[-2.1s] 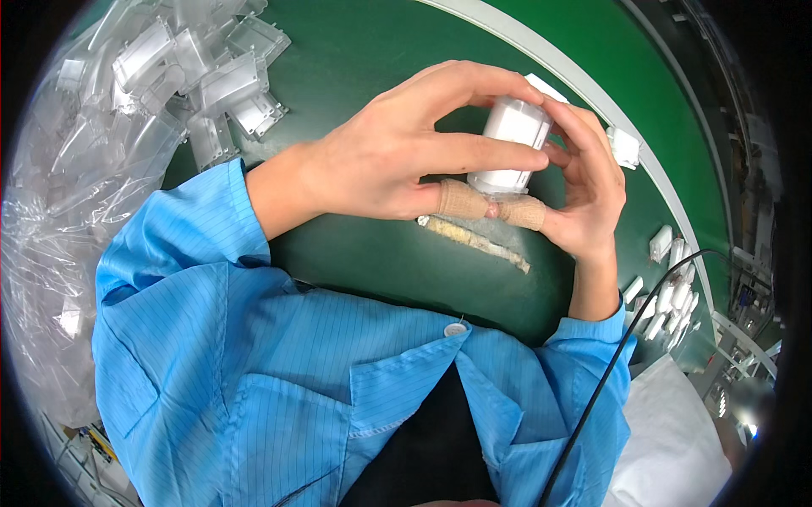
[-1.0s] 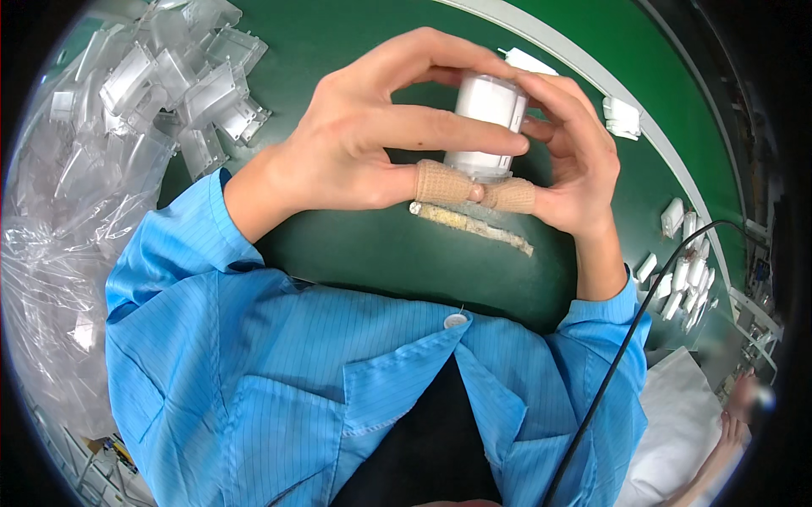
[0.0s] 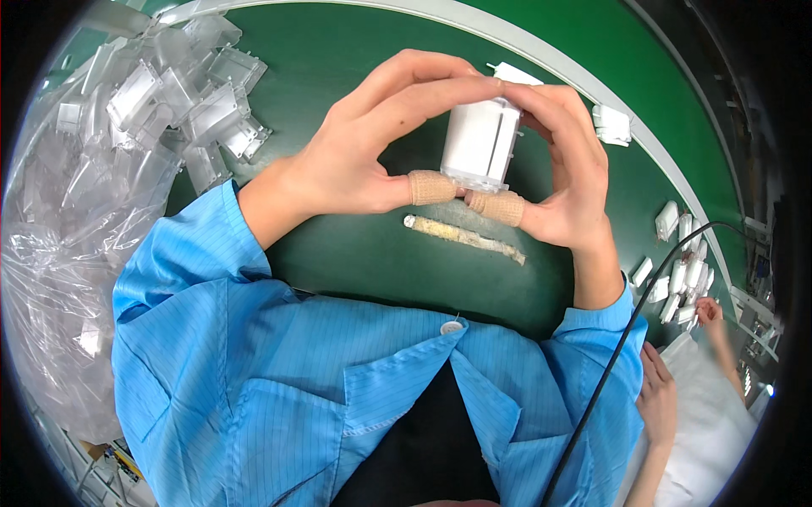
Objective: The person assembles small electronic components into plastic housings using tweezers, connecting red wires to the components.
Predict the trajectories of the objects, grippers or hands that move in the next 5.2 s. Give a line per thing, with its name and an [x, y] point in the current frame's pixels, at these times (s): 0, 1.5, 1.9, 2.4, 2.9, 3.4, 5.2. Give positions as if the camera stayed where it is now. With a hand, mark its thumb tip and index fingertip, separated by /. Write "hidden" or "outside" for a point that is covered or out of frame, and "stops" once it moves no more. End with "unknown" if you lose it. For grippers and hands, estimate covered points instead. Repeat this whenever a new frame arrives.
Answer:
white component in clear housing: [481, 142] [483, 124] [481, 127] [472, 103] [474, 105] [671, 202] hidden
white component with red wire: [516, 76] [516, 76] [516, 76] [516, 76] [516, 76] [516, 76] [510, 103]
left hand: [455, 177]/[497, 92] [456, 161]/[498, 71] [454, 163]/[512, 93] [460, 138]/[459, 105] [467, 135]/[470, 71] [458, 172]/[484, 98] [459, 57]/[475, 83]
right hand: [473, 195]/[502, 88] [475, 175]/[504, 71] [474, 175]/[499, 76] [486, 136]/[480, 104] [485, 139]/[500, 69] [674, 209]/[690, 192] [482, 135]/[504, 41]

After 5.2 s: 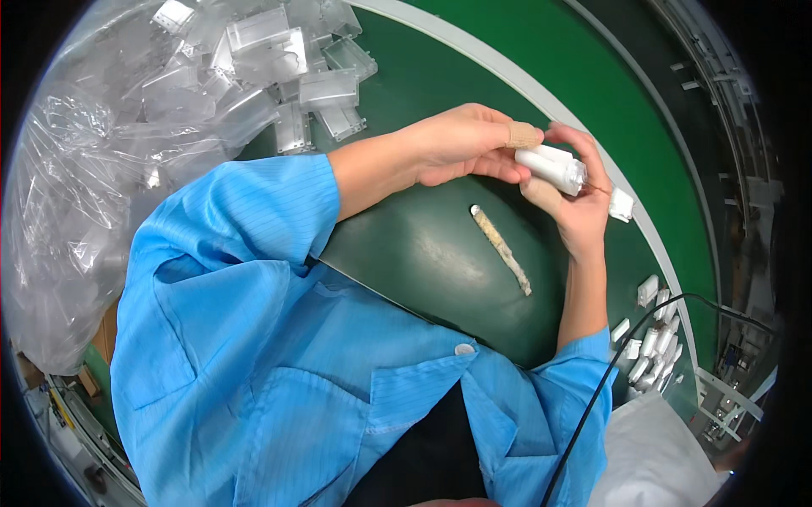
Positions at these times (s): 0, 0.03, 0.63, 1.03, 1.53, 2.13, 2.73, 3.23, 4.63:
white component with red wire: [552, 169] [550, 166] [572, 151] [572, 160] [589, 167] [581, 169] [584, 178] [579, 173] [579, 167]
clear plastic housing: [329, 89] [329, 89] [329, 89] [502, 121] [543, 145] [544, 145] [543, 152] [541, 161] [545, 155]
clear plastic housing: [350, 60] [350, 60] [385, 76] [410, 90] [417, 107] stops
left hand: [537, 125]/[536, 147] [534, 125]/[533, 146] [448, 116]/[497, 102] [487, 128]/[507, 94] [528, 178]/[552, 131] [534, 159]/[545, 135] [535, 165]/[551, 143] [535, 175]/[543, 157] [540, 170]/[547, 146]
right hand: [535, 185]/[567, 123] [527, 179]/[553, 127] [587, 145]/[573, 137] [570, 157]/[572, 141] [592, 163]/[586, 141] [566, 168]/[582, 147] [569, 175]/[581, 154] [571, 166]/[574, 149] [575, 158]/[578, 144]

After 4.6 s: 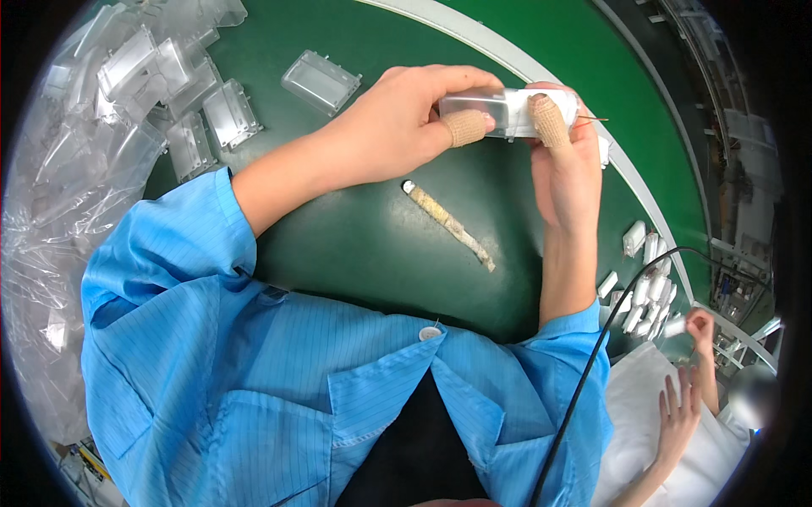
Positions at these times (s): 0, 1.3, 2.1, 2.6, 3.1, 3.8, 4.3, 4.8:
white component with red wire: [538, 113] [522, 80] [500, 118] [476, 99] [497, 136] [490, 129] stops
clear plastic housing: [480, 113] [482, 64] [497, 118] [477, 96] [497, 136] [490, 129] stops
left hand: [484, 127]/[492, 94] [476, 88]/[483, 46] [500, 165]/[534, 92] [495, 133]/[508, 74] [481, 171]/[505, 91] [479, 141]/[494, 72] [477, 141]/[497, 81] [482, 101]/[500, 97]
right hand: [529, 106]/[532, 88] [558, 102]/[543, 73] [529, 111]/[507, 84] [484, 150]/[524, 72] [471, 153]/[497, 95] [462, 161]/[497, 97] stops

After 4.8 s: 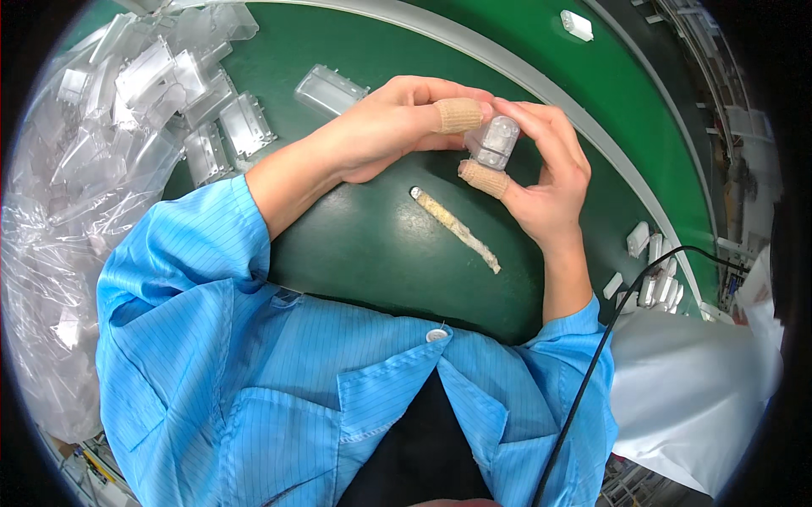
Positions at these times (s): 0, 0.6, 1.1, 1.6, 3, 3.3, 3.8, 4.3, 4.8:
white component with red wire: [492, 141] [485, 101] [490, 100] [486, 103] [495, 117] stops
clear plastic housing: [492, 141] [485, 101] [490, 100] [486, 103] [494, 117] stops
tape-wrapped tweezers: [457, 228] [456, 226] [532, 233] [517, 182] [603, 141] [594, 120] [594, 125] [598, 130] [600, 135]
left hand: [482, 111]/[500, 106] [483, 109]/[486, 71] [481, 101]/[487, 75] [477, 107]/[487, 71] [484, 129]/[492, 89] [486, 137]/[488, 95] [488, 142]/[487, 97] [488, 141]/[489, 93] [485, 136]/[483, 76]
right hand: [467, 169]/[495, 103] [467, 245]/[481, 212] [510, 237]/[505, 220] [493, 201]/[501, 188] [558, 141]/[568, 119] [563, 130]/[562, 105] [553, 137]/[558, 109] [556, 138]/[562, 114] [554, 139]/[564, 116]

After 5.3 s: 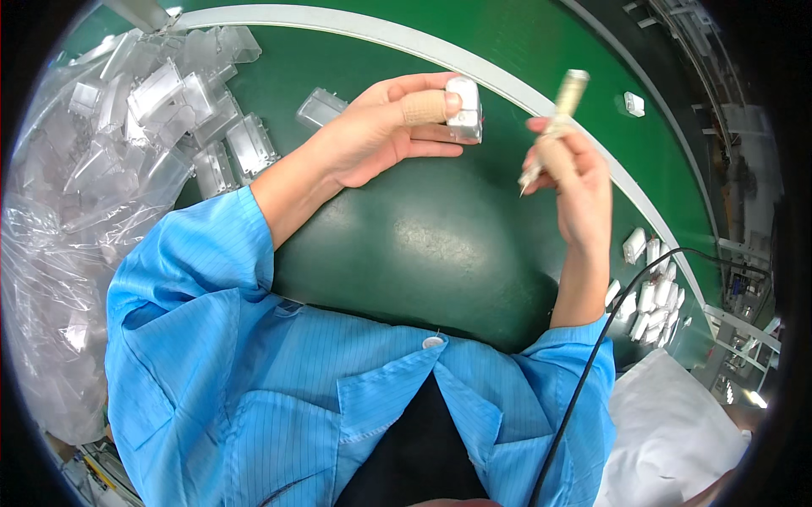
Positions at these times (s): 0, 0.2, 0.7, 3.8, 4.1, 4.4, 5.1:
white component with red wire: [463, 109] [461, 103] [464, 122] [480, 133] [478, 130] [462, 119] [475, 94]
clear plastic housing: [463, 109] [459, 100] [461, 122] [480, 133] [478, 130] [461, 119] [475, 94]
tape-wrapped tweezers: [554, 129] [500, 177] [479, 188] hidden [485, 191] [480, 189] hidden
left hand: [455, 95]/[468, 83] [446, 80]/[472, 78] [440, 125]/[480, 76] [475, 148]/[490, 102] [473, 143]/[488, 98] [445, 117]/[480, 88] [443, 94]/[482, 87]
right hand: [546, 141]/[533, 126] [500, 183]/[501, 171] [491, 209]/[502, 206] unknown

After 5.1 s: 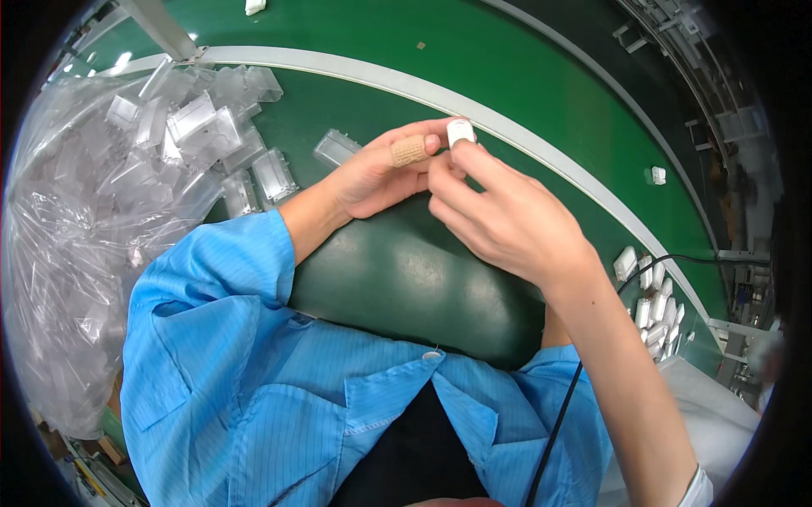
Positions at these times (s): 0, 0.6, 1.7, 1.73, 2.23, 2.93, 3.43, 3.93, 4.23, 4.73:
white component with red wire: [461, 134] [470, 159] [462, 144] [461, 143] [451, 143] [466, 165] [470, 177] [474, 161] [481, 165] [540, 160]
clear plastic housing: [461, 134] [470, 159] [462, 142] [461, 141] [451, 141] [467, 163] [470, 177] [475, 158] [481, 162] [540, 157]
tape-wrapped tweezers: hidden hidden [516, 167] [517, 165] [524, 166] [585, 154] [575, 150] [522, 198] [507, 200] [505, 206]
left hand: [432, 136]/[469, 127] [448, 169]/[474, 143] [446, 153]/[458, 149] [445, 151]/[457, 148] [449, 155]/[459, 153] [458, 189]/[462, 168] [452, 199]/[464, 173] [470, 189]/[471, 150] [473, 192]/[474, 143] [526, 194]/[524, 122]
right hand: [482, 180]/[462, 176] [487, 209]/[483, 202] [515, 170]/[495, 183] [515, 173]/[494, 186] [512, 169]/[504, 165] [573, 150]/[559, 133] [547, 155]/[550, 136] [515, 202]/[517, 189] [506, 207]/[512, 191] [502, 204]/[508, 191]

